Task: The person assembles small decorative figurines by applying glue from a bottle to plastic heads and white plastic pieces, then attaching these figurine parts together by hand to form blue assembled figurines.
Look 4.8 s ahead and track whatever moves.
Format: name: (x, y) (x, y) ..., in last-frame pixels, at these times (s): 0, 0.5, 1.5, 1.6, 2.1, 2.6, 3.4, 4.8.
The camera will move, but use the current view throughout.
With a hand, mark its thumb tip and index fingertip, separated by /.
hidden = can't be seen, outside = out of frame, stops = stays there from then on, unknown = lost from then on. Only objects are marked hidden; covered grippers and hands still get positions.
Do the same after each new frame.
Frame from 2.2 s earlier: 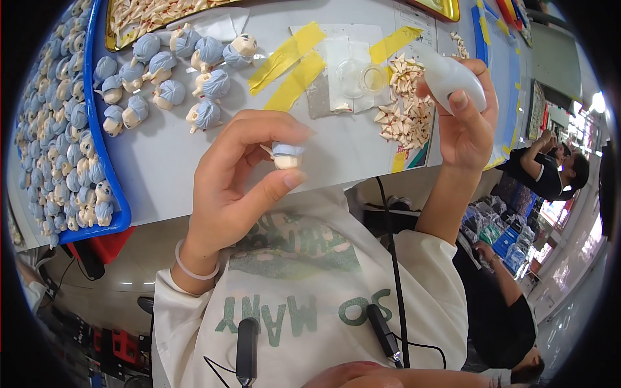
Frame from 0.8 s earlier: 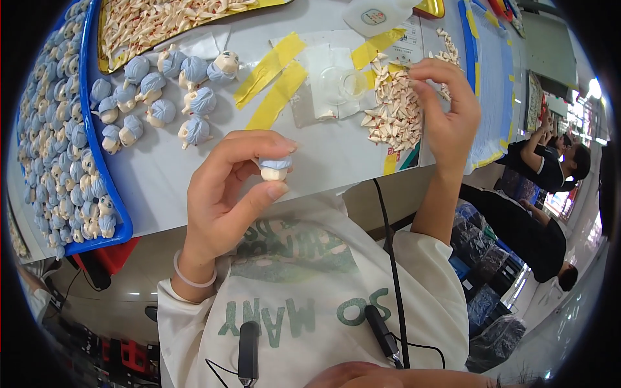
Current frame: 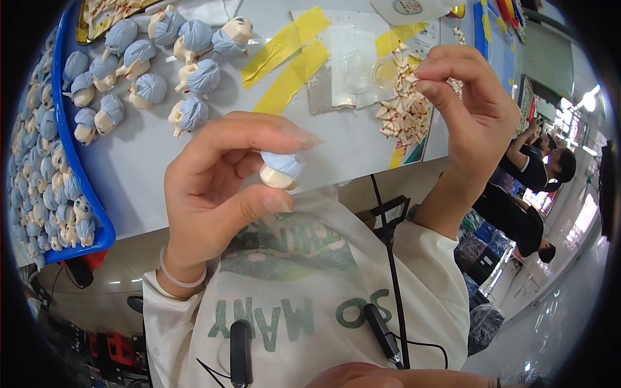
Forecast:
blue-haired figurine head: (281, 168) (277, 170) (301, 197) (301, 191) (305, 200) (307, 203) (305, 208) hidden
blue-haired figurine head: (189, 113) (189, 113) (189, 113) (189, 113) (189, 113) (189, 113) (189, 113) (284, 170)
small white plastic ear piece: (412, 79) (388, 68) (346, 218) (349, 220) (360, 218) (359, 219) (364, 214) hidden
left hand: (289, 213)/(279, 143) (289, 219)/(280, 126) (333, 258)/(318, 190) (329, 263)/(316, 178) (337, 265)/(327, 192) (344, 257)/(337, 194) (350, 254)/(341, 200) (302, 196)/(287, 140)
right hand: (422, 82)/(432, 71) (406, 72)/(410, 58) (338, 234)/(363, 209) (344, 247)/(366, 201) (354, 219)/(380, 197) (354, 213)/(376, 211) (359, 229)/(369, 175) (449, 99)/(450, 93)

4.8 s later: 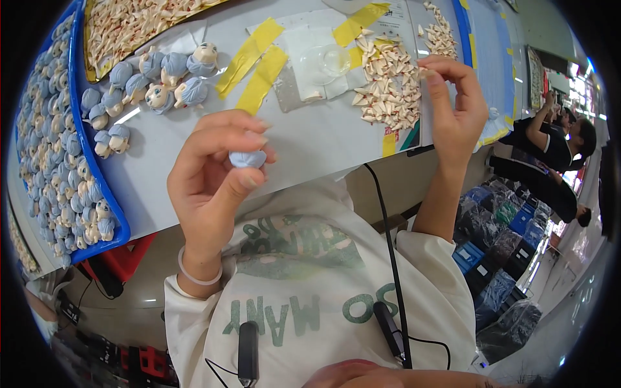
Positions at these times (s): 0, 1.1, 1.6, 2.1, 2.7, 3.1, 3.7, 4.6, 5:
blue-haired figurine head: (247, 158) (256, 160) (262, 159) (283, 174) (295, 199) (457, 113) hidden hidden hidden
blue-haired figurine head: (192, 91) (192, 91) (192, 91) (192, 91) (192, 91) (192, 91) (214, 135) (255, 168) (253, 162)
small white plastic ear piece: (422, 71) (393, 47) (334, 62) (302, 176) (315, 200) hidden hidden hidden hidden
left hand: (269, 180)/(251, 133) (263, 198)/(261, 131) (270, 191)/(267, 132) (287, 209)/(267, 141) (306, 241)/(286, 173) (260, 152)/(250, 113) (223, 154)/(196, 121) (275, 203)/(248, 148) (270, 190)/(247, 143)
right hand: (429, 73)/(429, 68) (400, 49)/(404, 37) (350, 58)/(353, 47) (305, 190)/(320, 163) (322, 188)/(338, 162) (448, 117)/(459, 89) (387, 78)/(387, 62) (423, 65)/(422, 55) (422, 74)/(420, 55)

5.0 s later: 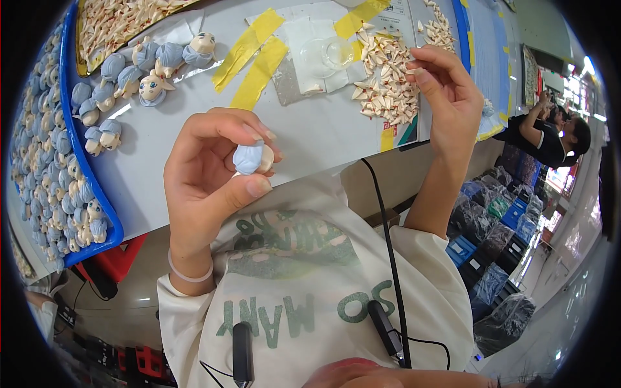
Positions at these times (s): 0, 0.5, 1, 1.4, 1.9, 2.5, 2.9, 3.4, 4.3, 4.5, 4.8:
blue-haired figurine head: (253, 158) (248, 157) (235, 149) (237, 151) (227, 149) (233, 158) (281, 185) (298, 189) hidden hidden hidden
blue-haired figurine head: (169, 58) (169, 58) (169, 58) (169, 58) (169, 58) (169, 58) (169, 58) (169, 58) (123, 130) (130, 132) (224, 165)
small white plastic ear piece: (411, 70) (432, 76) (429, 80) (412, 44) (368, 48) (343, 129) (305, 183) (319, 178) hidden hidden hidden
small white plastic ear piece: hidden hidden hidden hidden hidden hidden hidden hidden hidden (383, 70) (414, 65)
left hand: (270, 187)/(246, 137) (262, 182)/(246, 135) (230, 169)/(247, 113) (235, 167)/(248, 119) (232, 166)/(253, 118) (243, 181)/(249, 117) (294, 218)/(267, 156) (304, 212)/(284, 157) (135, 137)/(122, 118) (144, 139)/(133, 119) (231, 207)/(206, 156)
right hand: (423, 70)/(420, 51) (435, 74)/(432, 64) (456, 82)/(454, 69) (418, 51)/(426, 33) (379, 38)/(382, 27) (347, 114)/(361, 98) (302, 191)/(322, 172) (317, 183)/(344, 144) (427, 83)/(434, 65) (397, 73)/(400, 62) (423, 68)/(424, 62)

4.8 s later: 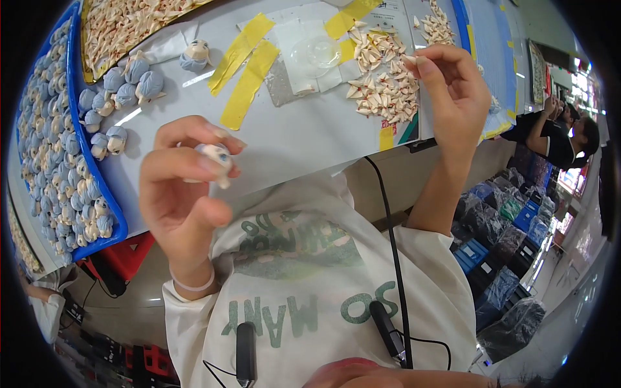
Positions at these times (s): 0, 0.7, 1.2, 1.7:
blue-haired figurine head: (214, 162) (197, 145) (192, 143) (178, 138)
small white plastic ear piece: (409, 60) (414, 78) (386, 64) (342, 53)
left hand: (219, 200)/(199, 155) (215, 177)/(215, 137) (228, 189)/(213, 135) (206, 184)/(216, 127)
right hand: (419, 63)/(420, 57) (417, 77)/(424, 61) (391, 65)/(392, 51) (355, 53)/(350, 37)

